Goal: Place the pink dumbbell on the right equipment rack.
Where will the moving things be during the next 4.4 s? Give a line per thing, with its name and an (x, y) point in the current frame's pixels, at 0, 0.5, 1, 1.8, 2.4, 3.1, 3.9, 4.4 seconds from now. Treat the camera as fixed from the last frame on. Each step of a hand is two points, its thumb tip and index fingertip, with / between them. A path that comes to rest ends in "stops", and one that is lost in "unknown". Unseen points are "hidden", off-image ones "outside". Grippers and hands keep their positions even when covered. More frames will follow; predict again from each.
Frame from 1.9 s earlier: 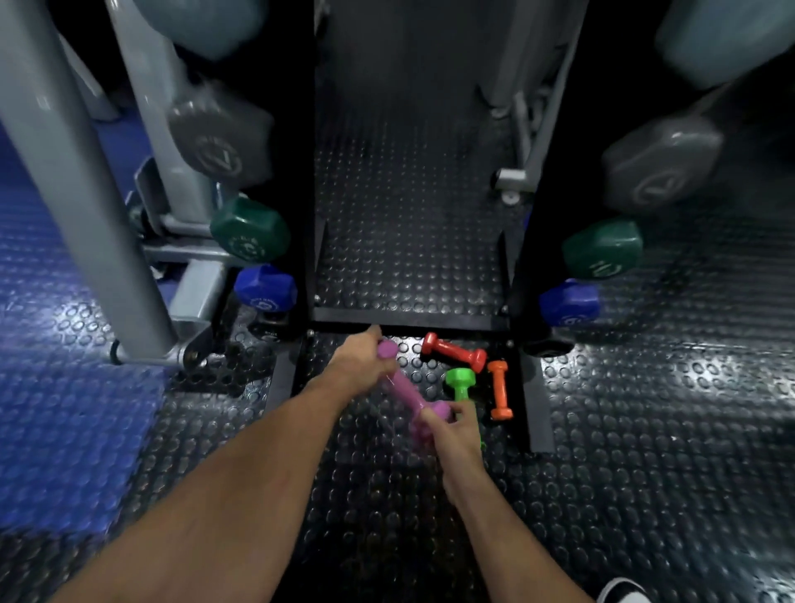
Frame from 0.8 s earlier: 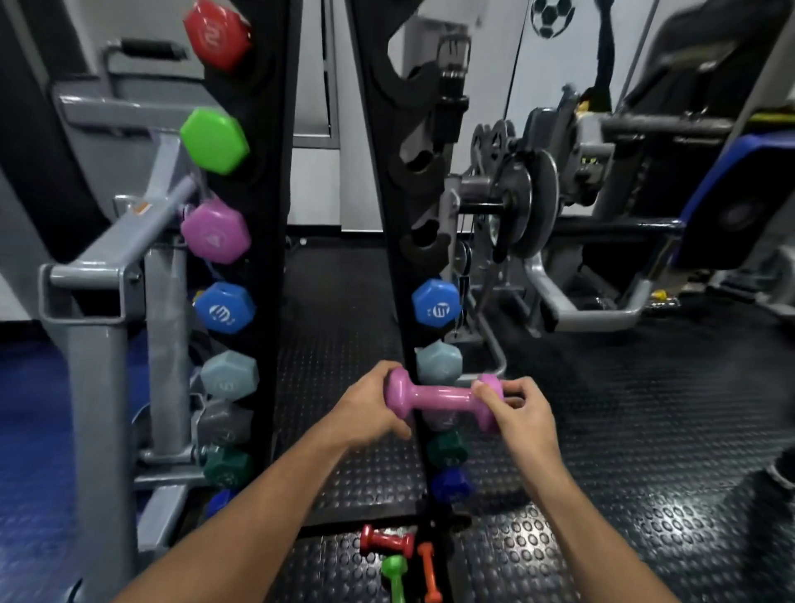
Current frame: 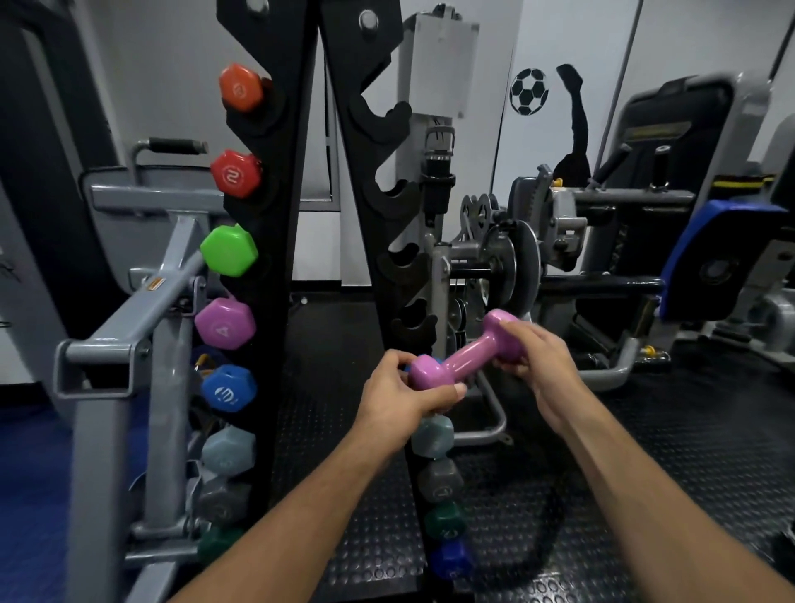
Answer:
pink dumbbell: (468, 357) (449, 310) (429, 300) (426, 310) stops
left hand: (467, 394)/(426, 366) (465, 344)/(423, 330) (452, 309)/(403, 309) (444, 303)/(404, 296) (393, 291)/(366, 241) (391, 289)/(365, 246) (389, 290)/(363, 246) (384, 325)/(360, 298)
right hand: (502, 323)/(494, 327) (464, 271)/(465, 279) (433, 259)/(431, 271) (418, 279)/(414, 287) (396, 337)/(435, 285) (398, 323)/(439, 297) (395, 331)/(422, 301) (405, 361)/(453, 313)

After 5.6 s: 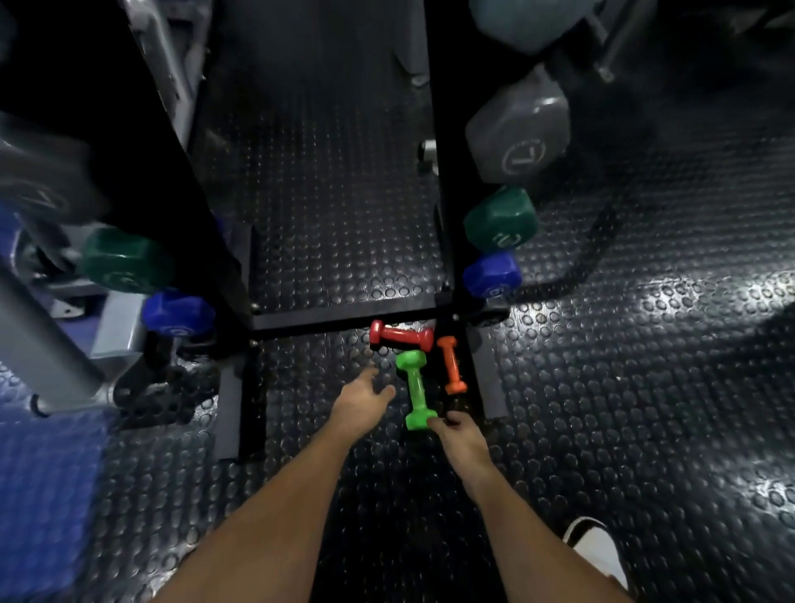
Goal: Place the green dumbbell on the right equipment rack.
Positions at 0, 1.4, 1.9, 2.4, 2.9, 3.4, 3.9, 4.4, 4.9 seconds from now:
bright green dumbbell: (416, 390) (416, 385) (413, 349) (455, 229) hidden hidden hidden hidden hidden
left hand: (392, 383)/(376, 367) (407, 363)/(400, 349) (382, 328)/(376, 304) (391, 290)/(371, 206) unknown
right hand: (430, 417)/(447, 412) (412, 421)/(429, 407) (423, 395)/(441, 358) (512, 267)/(549, 209) unknown

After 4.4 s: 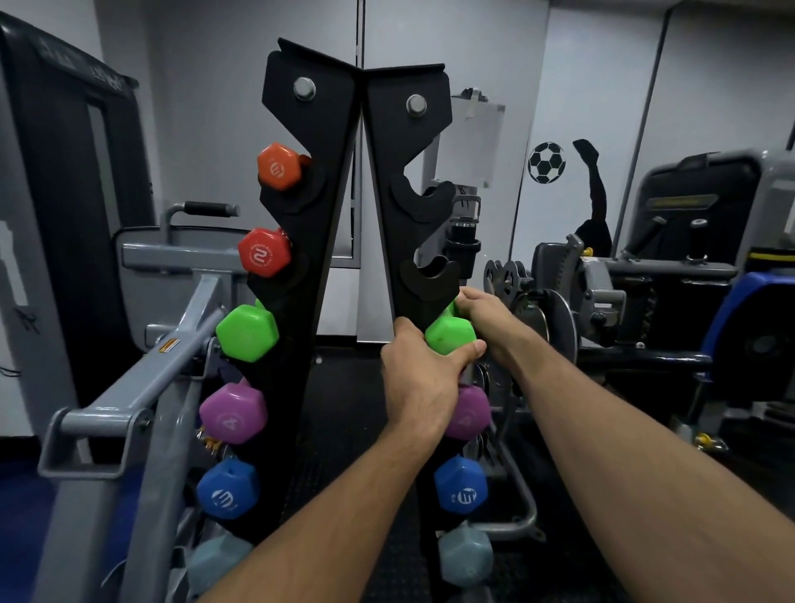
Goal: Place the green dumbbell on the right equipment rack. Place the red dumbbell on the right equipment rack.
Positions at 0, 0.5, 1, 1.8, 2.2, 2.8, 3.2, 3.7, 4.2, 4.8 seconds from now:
left hand: (485, 340)/(430, 339) (479, 341)/(430, 336) (445, 395)/(392, 299) (426, 391)/(385, 304) (426, 392)/(385, 304) (424, 389)/(402, 328) (416, 457)/(381, 408) outside outside outside
right hand: (458, 300)/(440, 300) (448, 306)/(445, 317) (422, 364)/(450, 310) (426, 363)/(451, 317) (421, 361)/(453, 322) (424, 361)/(453, 310) (439, 470)/(492, 402) outside outside outside

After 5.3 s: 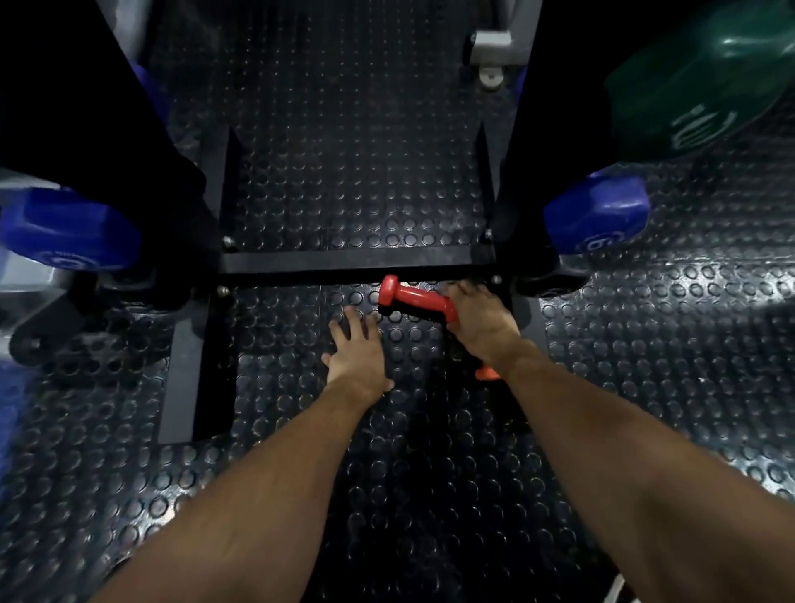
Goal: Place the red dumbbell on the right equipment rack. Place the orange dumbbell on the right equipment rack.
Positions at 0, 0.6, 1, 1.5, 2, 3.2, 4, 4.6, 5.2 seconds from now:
red dumbbell: (419, 298) (426, 291) (498, 232) hidden hidden hidden hidden hidden hidden
left hand: (393, 386)/(367, 314) (357, 374)/(338, 328) (380, 252)/(370, 240) unknown
right hand: (450, 327)/(445, 292) (421, 325)/(435, 304) (478, 319)/(485, 275) unknown

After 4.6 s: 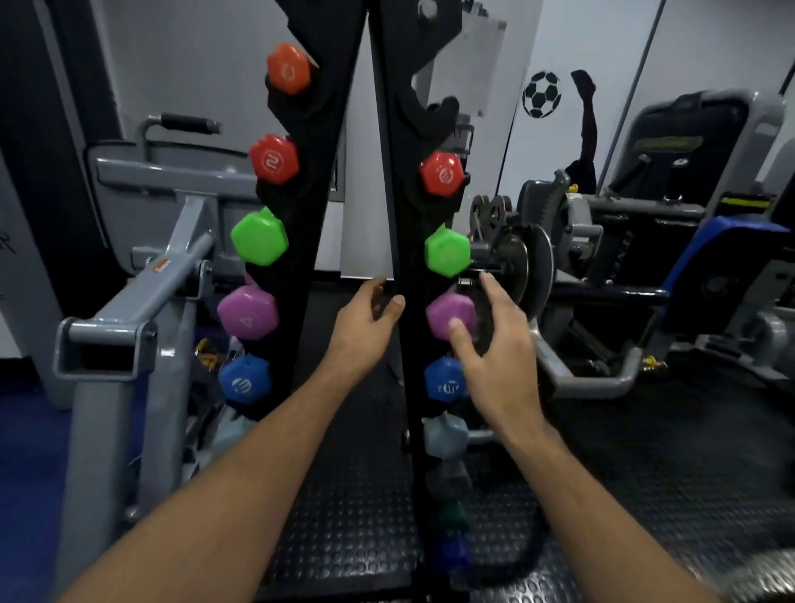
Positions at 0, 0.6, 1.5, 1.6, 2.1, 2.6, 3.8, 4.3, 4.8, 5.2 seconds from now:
orange dumbbell: outside outside outside outside outside outside (403, 425) (443, 258) (490, 105) (465, 65)
left hand: (399, 299)/(385, 280) (382, 545)/(375, 538) outside outside outside outside (380, 404)/(385, 391) (404, 233)/(409, 222) (416, 205)/(375, 132) (413, 203)/(380, 135)
right hand: (455, 321)/(488, 275) outside/(451, 597) outside outside outside outside (419, 456)/(417, 427) (456, 304)/(458, 270) (480, 131)/(502, 102) (450, 70)/(471, 57)

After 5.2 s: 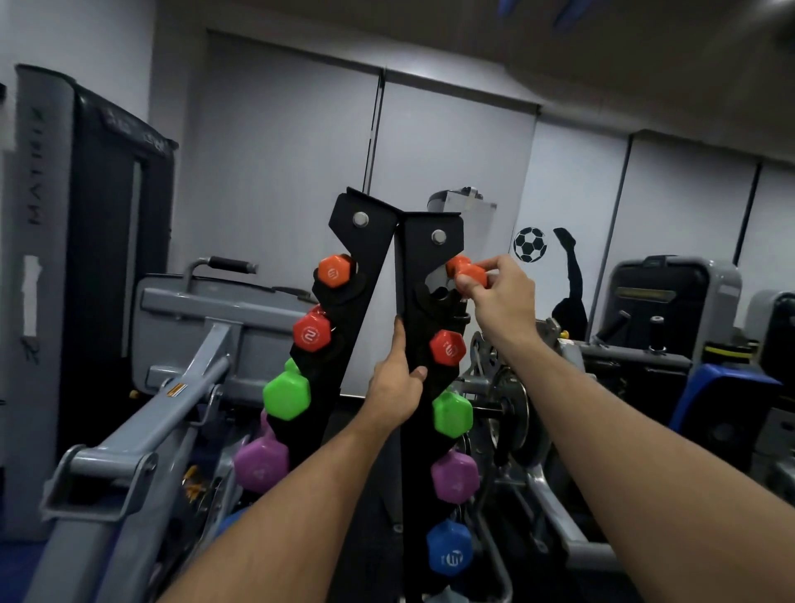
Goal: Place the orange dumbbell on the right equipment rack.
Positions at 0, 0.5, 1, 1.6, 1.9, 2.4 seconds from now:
orange dumbbell: (467, 272) (446, 282) stops
right hand: (456, 277)/(472, 269) (433, 286)/(444, 271) (432, 282)/(442, 270) (432, 296)/(442, 272) stops

